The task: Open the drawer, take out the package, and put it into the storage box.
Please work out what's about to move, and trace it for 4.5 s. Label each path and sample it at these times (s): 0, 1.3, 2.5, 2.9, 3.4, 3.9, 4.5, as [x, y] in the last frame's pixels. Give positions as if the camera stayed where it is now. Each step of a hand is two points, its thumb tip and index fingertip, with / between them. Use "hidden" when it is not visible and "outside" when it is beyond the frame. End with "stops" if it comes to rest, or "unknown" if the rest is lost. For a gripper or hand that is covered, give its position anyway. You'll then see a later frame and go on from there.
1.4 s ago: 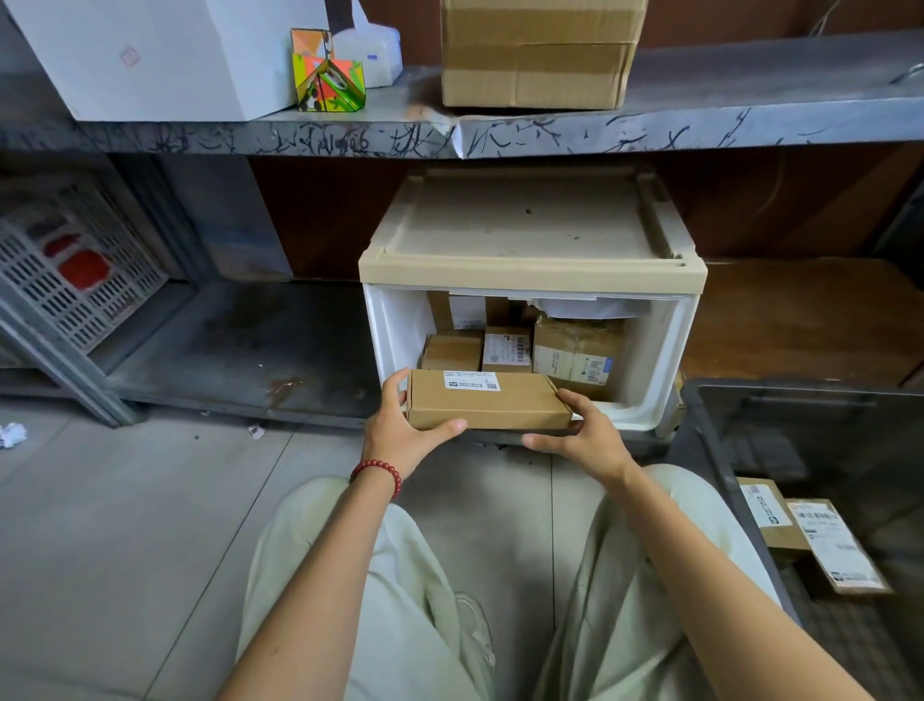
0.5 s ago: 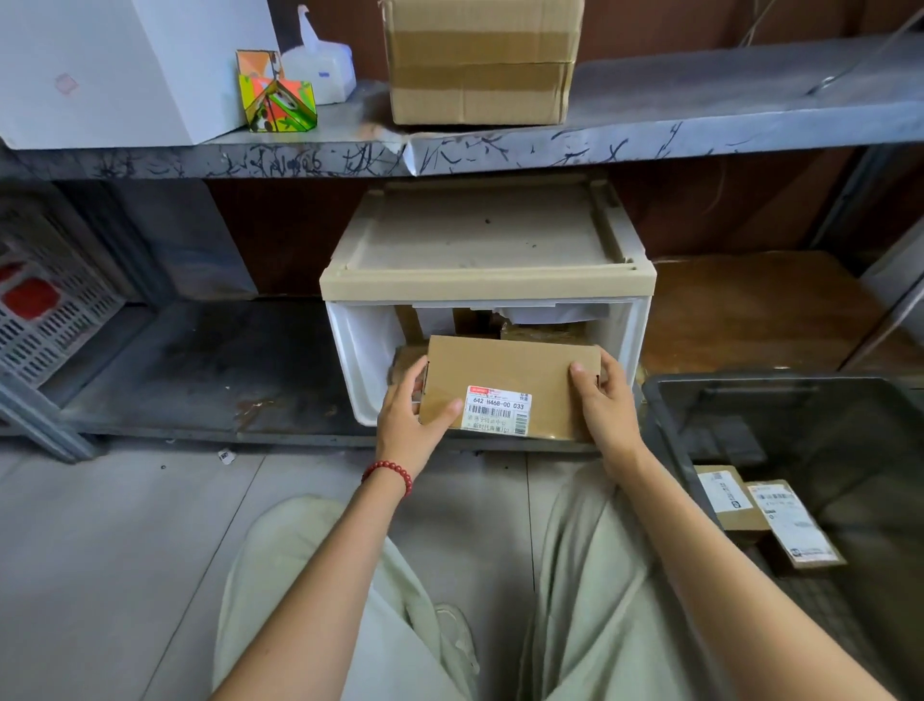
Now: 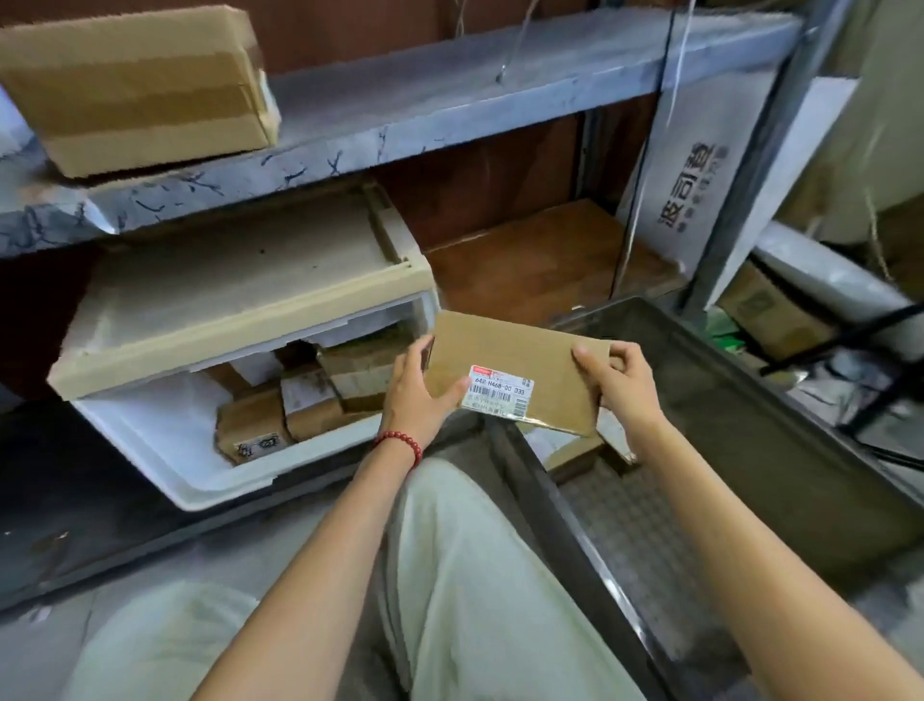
flat cardboard box with red-marked label: [515, 373] [582, 531] [602, 534] hidden hidden hidden hidden
left hand: [469, 377]/[431, 333] [580, 413]/[573, 392] [462, 390]/[447, 378] [338, 405]/[319, 389] [243, 459]/[224, 441] [275, 430]/[256, 413] [306, 403]/[289, 406]
right hand: [577, 342]/[593, 349] [629, 560]/[634, 573] [533, 404]/[542, 388] [401, 382]/[410, 360] [328, 442]/[337, 410] [328, 420]/[339, 395] [326, 422]/[339, 396]

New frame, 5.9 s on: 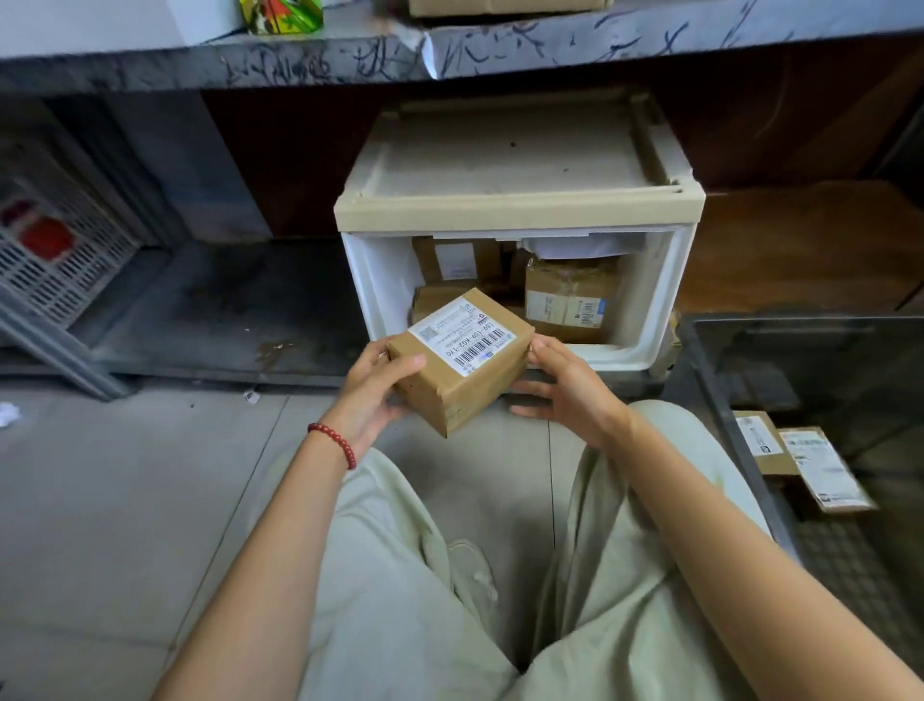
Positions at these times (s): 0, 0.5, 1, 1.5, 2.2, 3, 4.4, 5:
small cardboard box with white barcode label: [459, 358] [475, 374] [480, 359] [479, 351] [545, 327] [842, 433] stops
left hand: [424, 357]/[415, 342] [427, 360]/[412, 355] [443, 369]/[424, 350] [432, 352]/[430, 357] [518, 349]/[488, 333] [860, 389]/[862, 366] [784, 357]/[778, 340] [540, 311]/[533, 283]
right hand: [527, 343]/[512, 338] [525, 362]/[529, 348] [534, 346]/[526, 347] [539, 337]/[524, 337] [599, 297]/[604, 282] outside [820, 379]/[838, 371] [611, 313]/[634, 288]

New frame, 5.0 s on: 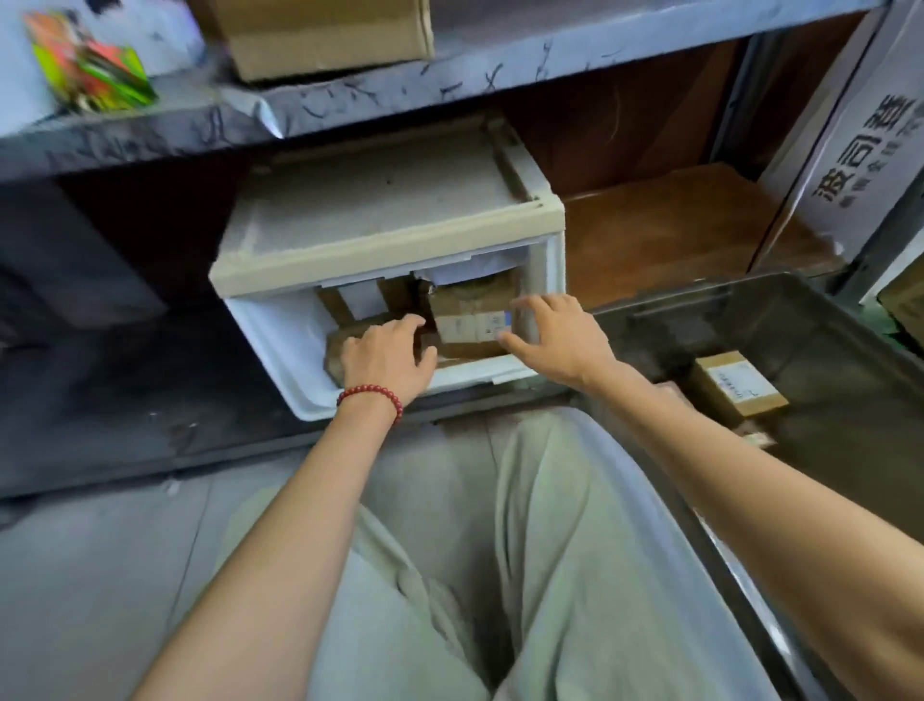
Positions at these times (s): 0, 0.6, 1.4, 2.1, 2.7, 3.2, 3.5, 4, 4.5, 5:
cardboard box with scribbled label: [346, 351] [346, 351] [362, 353] [367, 330] [396, 411] [397, 390] [399, 387] [395, 380] [398, 373] [381, 375]
left hand: [433, 341]/[423, 315] [359, 389]/[338, 362] [367, 368]/[320, 354] [369, 355]/[330, 324] [365, 376]/[346, 360] [359, 378]/[332, 368] [383, 402]/[337, 369] [398, 430]/[340, 373] [352, 377]/[351, 376] [358, 382]/[320, 356]
right hand: [499, 330]/[517, 301] [416, 368]/[427, 339] [383, 363]/[391, 335] [397, 364]/[399, 318] [416, 401]/[432, 355] [437, 350]/[441, 351] [443, 348]/[455, 340] [447, 343]/[449, 350] [439, 339]/[441, 334] [437, 339]/[432, 336]

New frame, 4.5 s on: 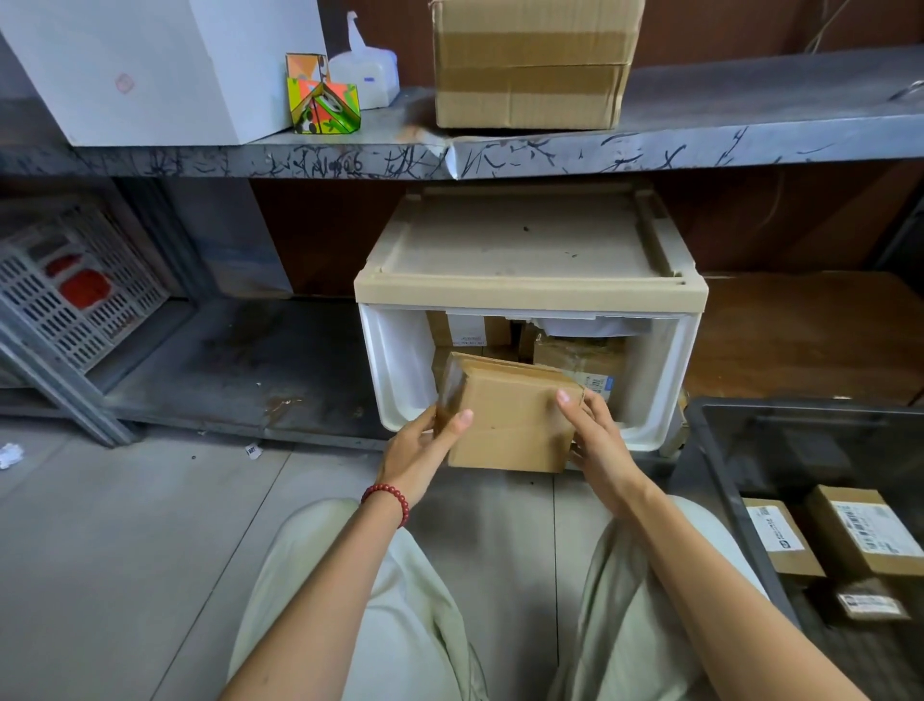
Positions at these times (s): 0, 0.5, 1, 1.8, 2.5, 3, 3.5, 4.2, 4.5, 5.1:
cardboard box with scribbled label: [508, 415] [492, 413] [578, 380] [902, 615] [825, 663] [844, 650] [853, 654] [865, 660] stops
left hand: [468, 408]/[461, 404] [473, 415]/[438, 378] [567, 416]/[510, 351] [891, 553]/[896, 510] [859, 528]/[845, 497] [840, 511]/[825, 482] [714, 421]/[700, 384] [497, 403]/[477, 360] [518, 402]/[502, 358] [544, 379]/[518, 345]
right hand: [558, 393]/[554, 387] [555, 393]/[545, 387] [625, 384]/[629, 356] outside [871, 682]/outside [895, 647]/outside [775, 435]/[797, 415] [561, 407]/[596, 377] [560, 392]/[605, 361] [585, 396]/[621, 371]

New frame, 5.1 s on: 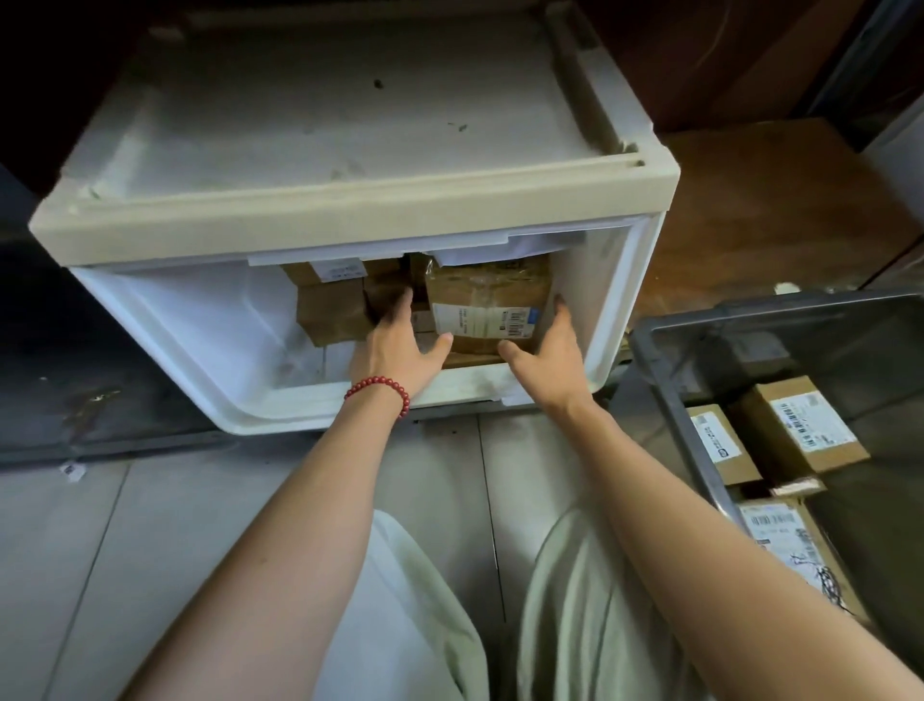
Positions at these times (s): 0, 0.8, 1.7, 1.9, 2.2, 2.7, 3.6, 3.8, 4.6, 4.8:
taped cardboard box with blue-marked label and printed logo: [488, 305] [460, 310] [422, 468] [429, 481] [444, 442] [424, 451] [409, 441] [395, 437] [376, 453] [404, 441]
left hand: [447, 328]/[403, 281] [442, 290]/[391, 253] [354, 472]/[310, 391] [344, 508]/[307, 427] [343, 511]/[300, 449] [373, 570]/[284, 454] [310, 492]/[257, 445] [310, 494]/[264, 431] [283, 477]/[254, 440] [320, 487]/[267, 407]
right hand: [504, 344]/[547, 298] [481, 332]/[505, 278] [476, 448]/[517, 405] [479, 459]/[528, 374] [503, 443]/[547, 391] [534, 413]/[525, 402] [516, 415]/[541, 397] [514, 417]/[527, 399] [482, 473]/[516, 361] [526, 447]/[524, 358]

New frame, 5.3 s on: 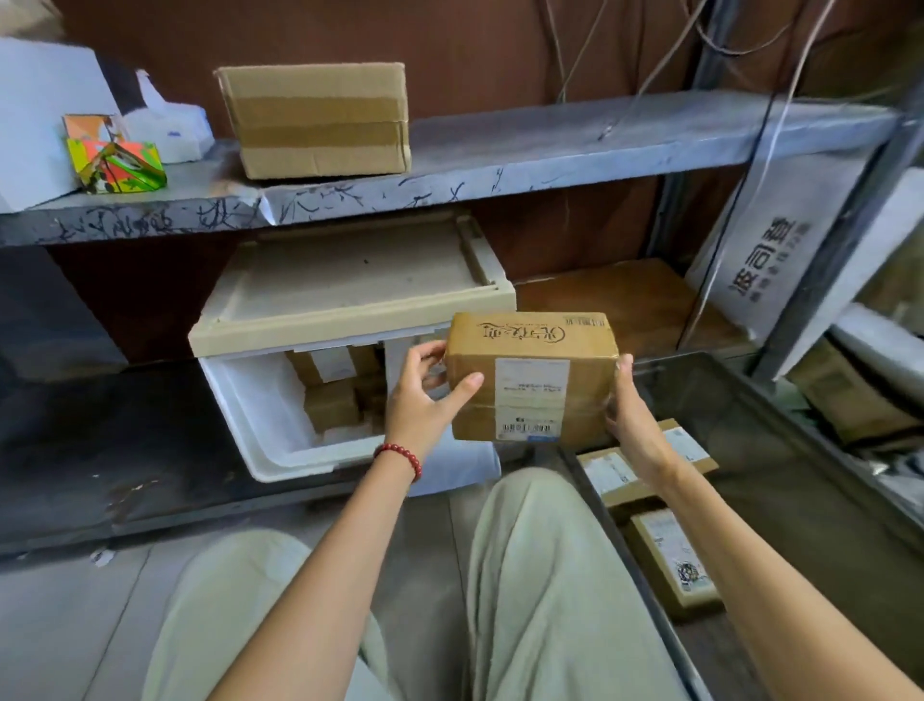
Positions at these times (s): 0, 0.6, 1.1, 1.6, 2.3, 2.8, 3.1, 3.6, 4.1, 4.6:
taped cardboard box with blue-marked label and printed logo: [531, 377] [726, 450] [725, 526] [763, 555] [756, 531] [753, 540] [746, 532] stops
plain white envelope: [453, 463] [453, 463] [453, 463] [453, 463] [453, 463] [453, 463] [453, 463] [453, 463] [453, 463] [446, 444]
left hand: [480, 378]/[449, 346] [704, 414]/[689, 366] [726, 518]/[714, 446] [748, 508]/[751, 466] [723, 515]/[724, 484] [729, 514]/[712, 495] [692, 445]/[676, 430] [539, 398]/[525, 381] [357, 438]/[336, 419] [401, 461]/[390, 425]
right hand: [618, 355]/[580, 345] [784, 444]/[817, 459] [782, 526]/[794, 560] [785, 553]/[844, 604] [794, 546]/[817, 546] [768, 565]/[796, 558] [736, 484]/[753, 484] [584, 392]/[594, 380] [437, 421]/[458, 404] [460, 443]/[489, 420]

